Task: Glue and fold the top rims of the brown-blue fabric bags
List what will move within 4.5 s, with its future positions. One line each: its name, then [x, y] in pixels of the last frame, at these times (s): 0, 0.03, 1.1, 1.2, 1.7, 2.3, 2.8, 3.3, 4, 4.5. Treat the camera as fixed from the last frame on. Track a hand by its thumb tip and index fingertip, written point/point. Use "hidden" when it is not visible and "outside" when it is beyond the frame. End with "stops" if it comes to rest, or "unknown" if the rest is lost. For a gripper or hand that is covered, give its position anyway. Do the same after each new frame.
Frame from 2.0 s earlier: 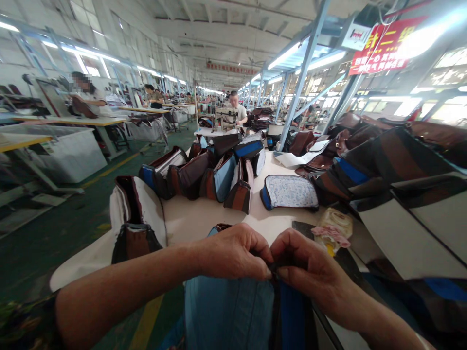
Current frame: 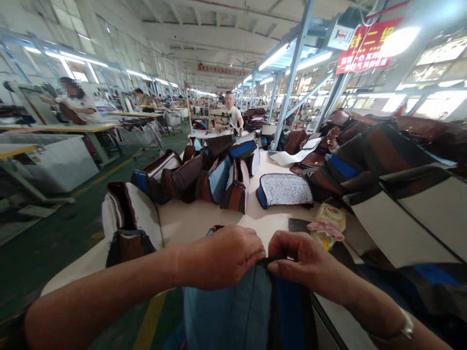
brown-blue bag with plain light blue lining: [247, 306] [246, 306] [248, 308] [249, 308] [250, 302] [248, 303] [265, 312] [248, 308] [250, 300] [252, 300]
left hand: [265, 257]/[255, 270] [264, 256]/[255, 269] [270, 272]/[268, 269] [269, 271]/[266, 274] [277, 257]/[267, 268] [286, 268]/[255, 271] [279, 283]/[268, 290] [229, 271]/[257, 270] [268, 287]/[260, 279] [263, 279]/[260, 273]
right hand: [271, 270]/[275, 267] [271, 271]/[275, 268] [273, 268]/[278, 270] [274, 268]/[278, 271] [279, 268]/[284, 274] [286, 282]/[273, 277] [322, 297]/[298, 276] [274, 284]/[277, 280] [277, 277]/[272, 272] [273, 265]/[272, 273]

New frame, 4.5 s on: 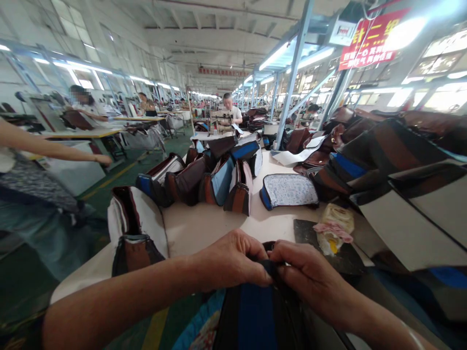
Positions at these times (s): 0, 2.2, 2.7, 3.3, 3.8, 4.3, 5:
brown-blue bag with plain light blue lining: [259, 309] hidden hidden [267, 335] [277, 336] [287, 340] [292, 303]

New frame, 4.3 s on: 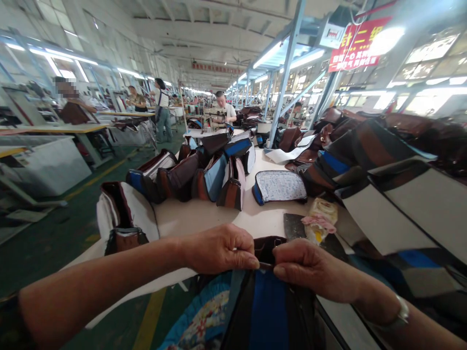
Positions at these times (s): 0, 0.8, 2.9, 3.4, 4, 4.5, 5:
brown-blue bag with plain light blue lining: [266, 304] [273, 278] hidden hidden hidden hidden hidden
brown-blue bag with floral lining: [238, 146] [238, 146] [231, 146] [242, 130] [234, 278] [251, 292] [262, 290]
left hand: [266, 266]/[243, 271] [275, 254]/[261, 268] unknown
right hand: [276, 277]/[299, 284] [315, 316]/[287, 303] [238, 141]/[241, 142] [249, 117]/[254, 114] [253, 277]/[248, 265] [289, 292]/[294, 281] [296, 282]/[296, 273]

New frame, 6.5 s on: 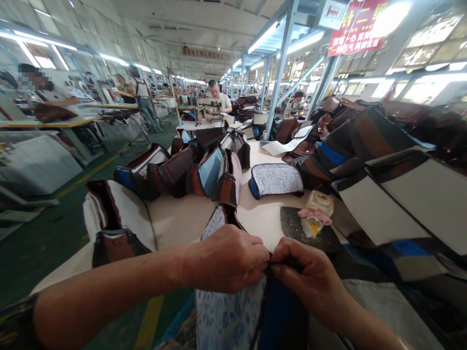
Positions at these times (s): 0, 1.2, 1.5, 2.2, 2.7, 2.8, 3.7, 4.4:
brown-blue bag with floral lining: [248, 297] [270, 306] [233, 298] [230, 304] [232, 298] stops
left hand: [257, 266]/[254, 272] [257, 258]/[247, 266] [228, 262]/[221, 263] [242, 279]/[238, 267] [243, 267]/[238, 265] [242, 266]/[238, 266] [245, 272]/[238, 268] [235, 258]/[234, 264]
right hand: [275, 270]/[277, 273] [273, 260]/[281, 263] [254, 269]/[260, 259] [248, 270]/[249, 263] [249, 261]/[253, 262] [248, 270]/[253, 262] [250, 268]/[252, 262] [254, 253]/[250, 258]

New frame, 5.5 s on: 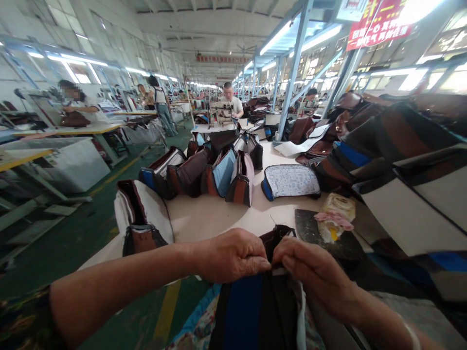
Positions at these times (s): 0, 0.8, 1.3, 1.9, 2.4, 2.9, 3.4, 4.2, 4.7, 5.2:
brown-blue bag with floral lining: [257, 301] [258, 297] [277, 293] [268, 285] [283, 290] [285, 288] [285, 286] [286, 295] [314, 303] [248, 293]
left hand: [272, 268]/[257, 274] [255, 257]/[246, 258] [277, 237]/[256, 245] [251, 205]/[244, 233] [295, 273]/[286, 260] [292, 262]/[291, 264] [295, 257]/[296, 264] [309, 274]/[296, 278] [300, 252]/[297, 261] [261, 281]/[269, 268]
right hand: [283, 263]/[275, 269] [280, 255]/[283, 266] [271, 260]/[286, 266] [303, 263]/[306, 260] [301, 264]/[313, 271] [303, 261]/[309, 259] [304, 257]/[305, 259] [324, 276]/[311, 280] [321, 252]/[332, 261] [279, 270]/[290, 279]

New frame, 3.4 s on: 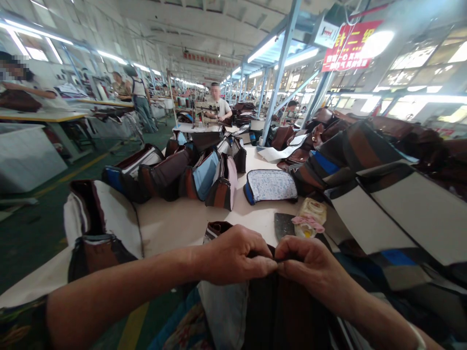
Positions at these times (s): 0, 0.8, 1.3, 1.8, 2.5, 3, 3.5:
brown-blue bag with floral lining: [259, 301] [259, 311] [286, 318] [218, 315] [221, 321] [224, 320] [222, 324]
left hand: [270, 268]/[271, 275] [283, 286]/[270, 291] [275, 264]/[271, 274] [232, 300]/[243, 283] [241, 305]/[242, 302] [228, 290]/[232, 296] [249, 302]/[236, 308]
right hand: [278, 268]/[280, 270] [297, 287]/[285, 292] [295, 262]/[304, 272] [252, 285]/[264, 293] [250, 296]/[261, 300] [258, 289]/[257, 298] [264, 310]/[249, 308]

